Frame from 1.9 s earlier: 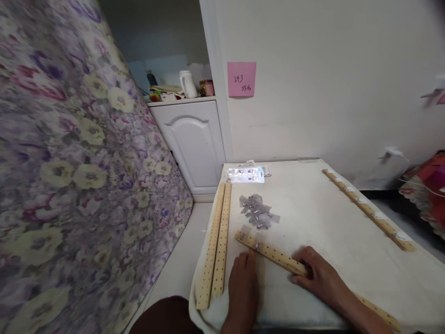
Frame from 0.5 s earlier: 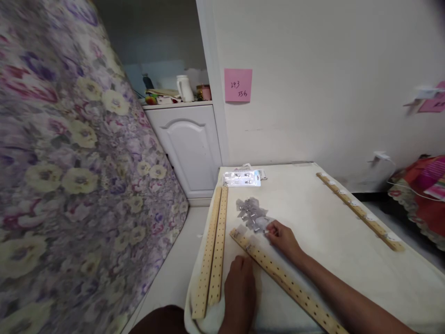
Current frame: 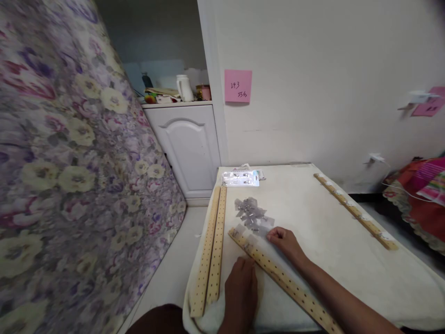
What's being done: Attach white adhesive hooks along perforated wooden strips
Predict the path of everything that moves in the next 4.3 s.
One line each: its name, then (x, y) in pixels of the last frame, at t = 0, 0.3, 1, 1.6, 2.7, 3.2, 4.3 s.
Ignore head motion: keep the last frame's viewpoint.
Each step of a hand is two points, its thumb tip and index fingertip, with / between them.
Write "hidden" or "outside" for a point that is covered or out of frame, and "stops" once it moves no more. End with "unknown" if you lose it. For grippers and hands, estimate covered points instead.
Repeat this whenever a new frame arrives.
clear adhesive hook: (264, 232) (266, 244) (254, 250) (252, 247) (264, 260) (264, 258) (264, 256)
left hand: (252, 269)/(258, 263) (262, 268)/(266, 263) (254, 259)/(256, 275) (249, 256)/(251, 274) (258, 261)/(260, 274) (257, 262)/(260, 267) (257, 265)/(261, 267)
right hand: (268, 236)/(270, 240) (272, 251)/(274, 254) (275, 252)/(275, 256) (263, 234)/(258, 232) (268, 255)/(272, 255) (270, 254)/(271, 252) (270, 253)/(271, 251)

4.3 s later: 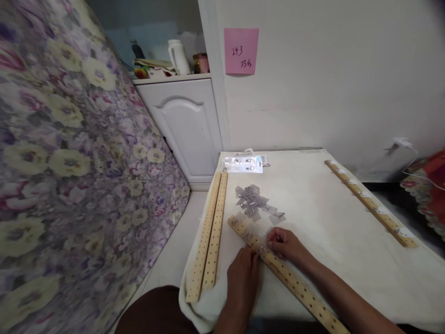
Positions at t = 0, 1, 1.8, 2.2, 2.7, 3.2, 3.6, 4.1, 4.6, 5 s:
clear adhesive hook: (277, 218) (277, 218) (277, 218) (277, 218) (277, 218) (283, 219) (301, 228) (304, 236) (304, 238) (320, 258)
left hand: (254, 256)/(258, 257) (250, 267)/(254, 250) (256, 259)/(258, 266) (255, 261)/(259, 260) (250, 268)/(257, 252) (250, 262)/(255, 250) stops
right hand: (268, 244)/(270, 243) (268, 245)/(269, 243) (265, 244)/(265, 242) (264, 248)/(267, 244) (266, 245)/(269, 243) (287, 216)/(283, 212) (291, 226)/(293, 230) (294, 225)/(289, 220) (296, 226)/(295, 225) (303, 236)/(302, 237)

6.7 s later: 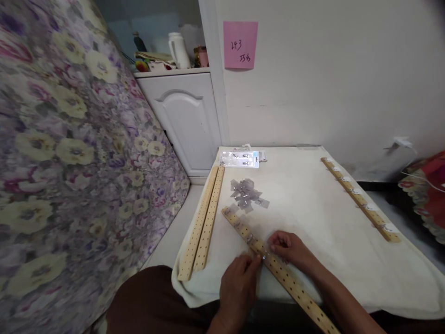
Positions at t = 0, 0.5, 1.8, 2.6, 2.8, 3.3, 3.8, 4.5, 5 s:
left hand: (253, 269)/(261, 257) (254, 270)/(261, 258) (253, 270)/(261, 257) (255, 270)/(261, 259) (255, 270)/(262, 259) (254, 270)/(263, 258) (254, 271)/(262, 257) (248, 272)/(258, 262) (248, 272)/(257, 268)
right hand: (271, 250)/(271, 248) (272, 250)/(270, 246) (272, 249)/(270, 243) (272, 250)/(269, 243) (272, 250)/(269, 244) (267, 252)/(268, 244) (268, 252)/(266, 242) (293, 297)/(291, 278) (290, 289)/(289, 281)

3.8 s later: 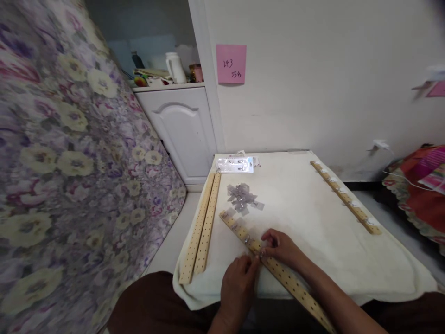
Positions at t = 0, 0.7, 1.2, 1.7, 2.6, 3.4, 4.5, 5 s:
perforated wooden strip: (271, 265) (270, 263) (267, 259) (263, 256) (267, 260) stops
clear adhesive hook: hidden hidden hidden hidden (251, 199) (280, 256) (275, 259) (275, 260)
left hand: (253, 269)/(260, 256) (247, 270)/(256, 261) (247, 271)/(255, 266) (248, 270)/(256, 265) (249, 268)/(254, 266) (260, 290)/(270, 273) (262, 288)/(271, 265) (264, 288)/(272, 266)
right hand: (265, 251)/(263, 241) (289, 290)/(287, 273) (286, 283)/(285, 276) (277, 279)/(278, 269) (254, 199)/(254, 197) (287, 251)/(284, 250) (280, 255)/(277, 250) (280, 256)/(277, 251)

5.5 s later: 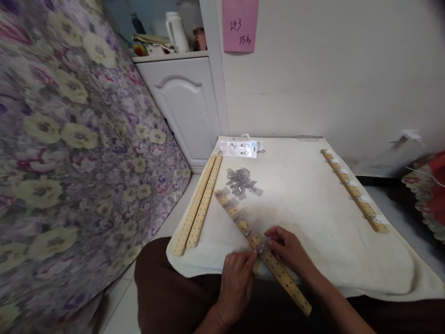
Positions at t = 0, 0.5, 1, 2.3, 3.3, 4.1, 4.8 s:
clear adhesive hook: (257, 191) (257, 191) (257, 191) (257, 191) (257, 191) (270, 209) (286, 230)
left hand: (248, 270)/(259, 252) (248, 270)/(260, 252) (248, 270)/(260, 253) (249, 270)/(260, 254) (245, 270)/(255, 257) (243, 265)/(252, 263) (246, 271)/(256, 263)
right hand: (269, 243)/(267, 238) (270, 244)/(267, 238) (270, 244)/(267, 238) (266, 245)/(267, 239) (274, 224)/(273, 223) unknown

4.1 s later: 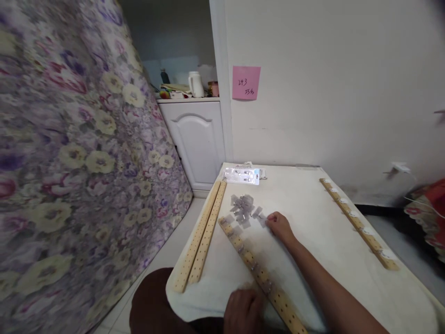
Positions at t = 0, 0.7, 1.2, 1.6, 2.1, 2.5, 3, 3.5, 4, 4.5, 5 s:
perforated wooden strip: (259, 274) (259, 274) (259, 274) (268, 281) stops
clear adhesive hook: (278, 240) (295, 263) (299, 316) (294, 311) stops
left hand: (251, 305)/(261, 303) (255, 314)/(265, 303) outside (291, 322)/outside (295, 322)/outside stops

